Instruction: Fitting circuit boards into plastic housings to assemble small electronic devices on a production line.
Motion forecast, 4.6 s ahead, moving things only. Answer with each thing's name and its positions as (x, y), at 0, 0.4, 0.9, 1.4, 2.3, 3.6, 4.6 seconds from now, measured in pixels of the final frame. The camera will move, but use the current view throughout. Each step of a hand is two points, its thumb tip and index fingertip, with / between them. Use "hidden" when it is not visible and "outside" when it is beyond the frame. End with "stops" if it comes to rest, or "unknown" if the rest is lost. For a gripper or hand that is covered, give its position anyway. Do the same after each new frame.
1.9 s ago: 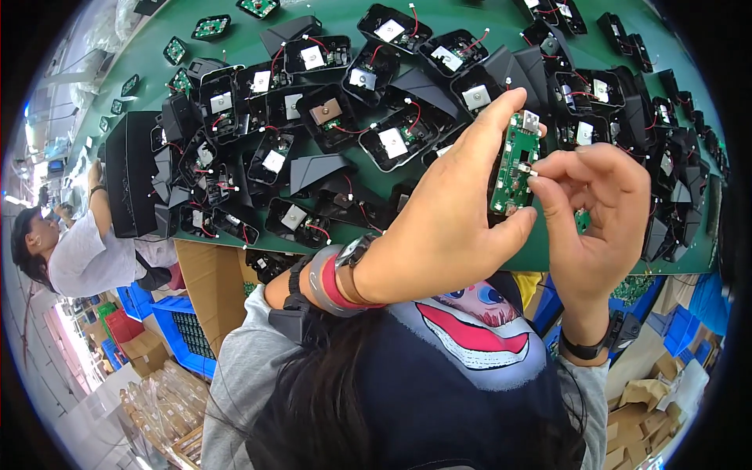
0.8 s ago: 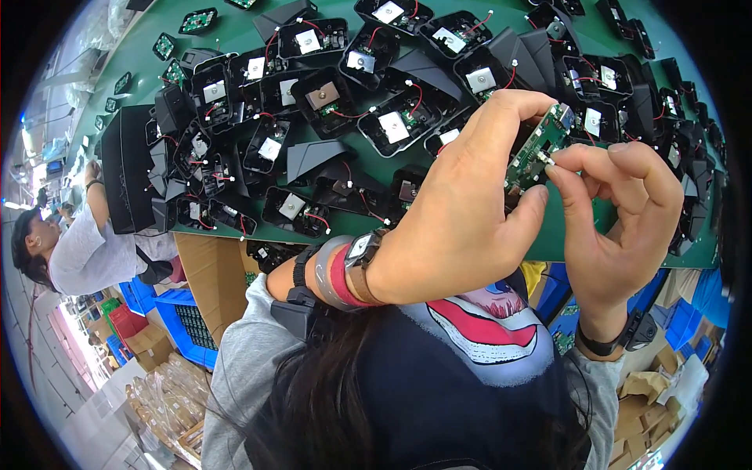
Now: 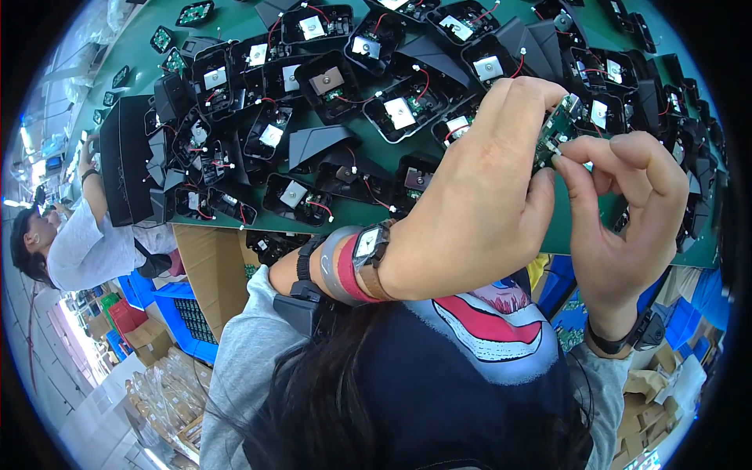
green circuit board: (556, 133) (552, 137) (552, 149) (551, 160) (547, 157) (548, 119) outside
black plastic housing: hidden hidden hidden (529, 159) (538, 141) (548, 122) outside
left hand: (532, 171)/(557, 101) (526, 175)/(554, 114) (526, 172)/(559, 117) (532, 184)/(542, 152) (523, 182)/(551, 71) (530, 151)/(528, 77) outside
right hand: (571, 161)/(616, 125) (567, 176)/(605, 137) (565, 159)/(596, 116) (565, 176)/(580, 116) (549, 162)/(547, 112) (556, 120)/(561, 77) (618, 276)/(619, 267)

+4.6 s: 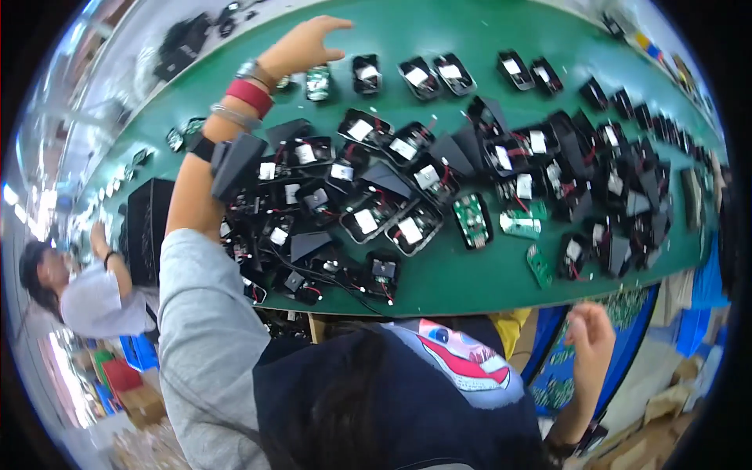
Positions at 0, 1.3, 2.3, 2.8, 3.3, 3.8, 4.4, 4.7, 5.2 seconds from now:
green circuit board: hidden (489, 183) (499, 230) (471, 252) (460, 251) (465, 232) (481, 218) (480, 225) (476, 240)
black plastic housing: (367, 74) (434, 237) (442, 246) (450, 262) (461, 271) (463, 255) (461, 216) (458, 229) (453, 251)
left hand: (339, 65)/(352, 32) (440, 232)/(452, 208) (448, 238)/(457, 212) (429, 250)/(459, 198) (468, 269)/(473, 224) (464, 248)/(467, 214) (461, 248)/(472, 206) (461, 251)/(473, 212) (467, 259)/(464, 232)
right hand: (575, 313)/(575, 305) (498, 227)/(517, 211) (498, 266)/(506, 261) (504, 257)/(507, 258) (481, 251)/(488, 231) (482, 245)/(484, 237) (487, 243)/(508, 217) (484, 240)/(518, 189) (483, 247)/(506, 203)

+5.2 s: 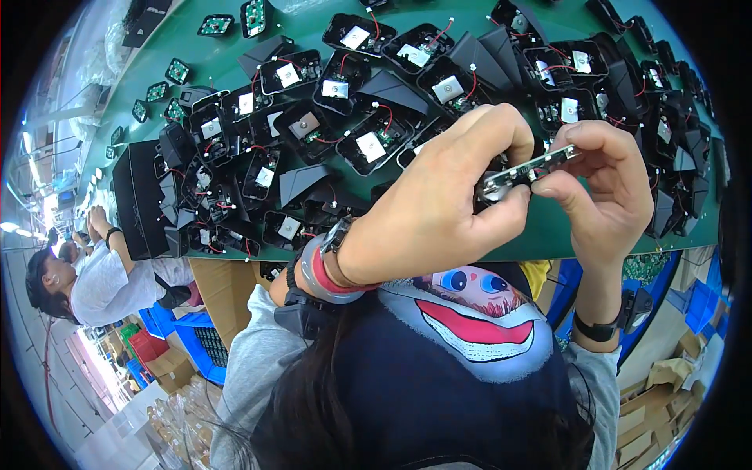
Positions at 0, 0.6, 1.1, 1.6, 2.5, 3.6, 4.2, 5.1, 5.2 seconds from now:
green circuit board: (529, 172) (542, 196) (516, 174) hidden hidden hidden (249, 17) stops
black plastic housing: (496, 182) (514, 184) (513, 183) outside hidden hidden (250, 21) stops
green circuit board: hidden hidden hidden (577, 147) (561, 136) (601, 139) (562, 102) (489, 126) (488, 128)
black plastic housing: outside outside outside outside outside outside (505, 113) (494, 213) (494, 215)
left hand: (517, 196)/(514, 159) (538, 263)/(540, 131) (505, 192)/(529, 128) (280, 22)/outside outside outside (512, 70)/(520, 70) (499, 173)/(518, 153) (499, 173)/(517, 157)
right hand: (535, 182)/(569, 128) (542, 174)/(546, 132) (514, 159)/(520, 128) (605, 194)/(611, 163) (577, 151)/(579, 133) (613, 140)/(602, 135) (589, 104)/(566, 93) (493, 149)/(493, 133) (493, 148)/(493, 135)

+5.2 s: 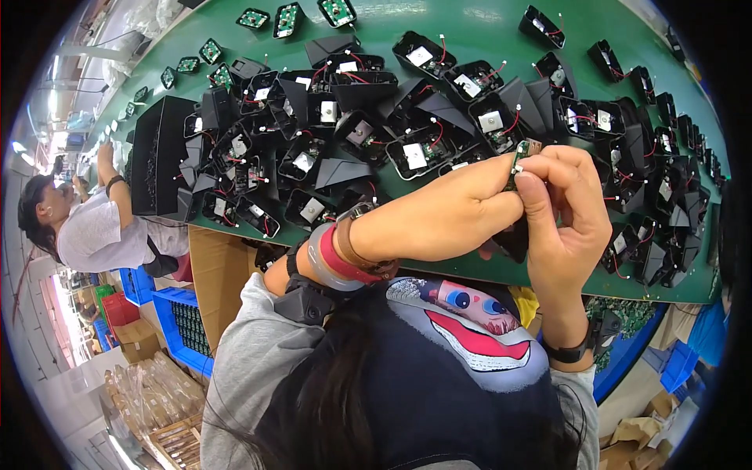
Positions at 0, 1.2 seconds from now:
black plastic housing: (512, 235) (526, 224)
right hand: (524, 176)/(526, 165) (543, 191)/(547, 172)

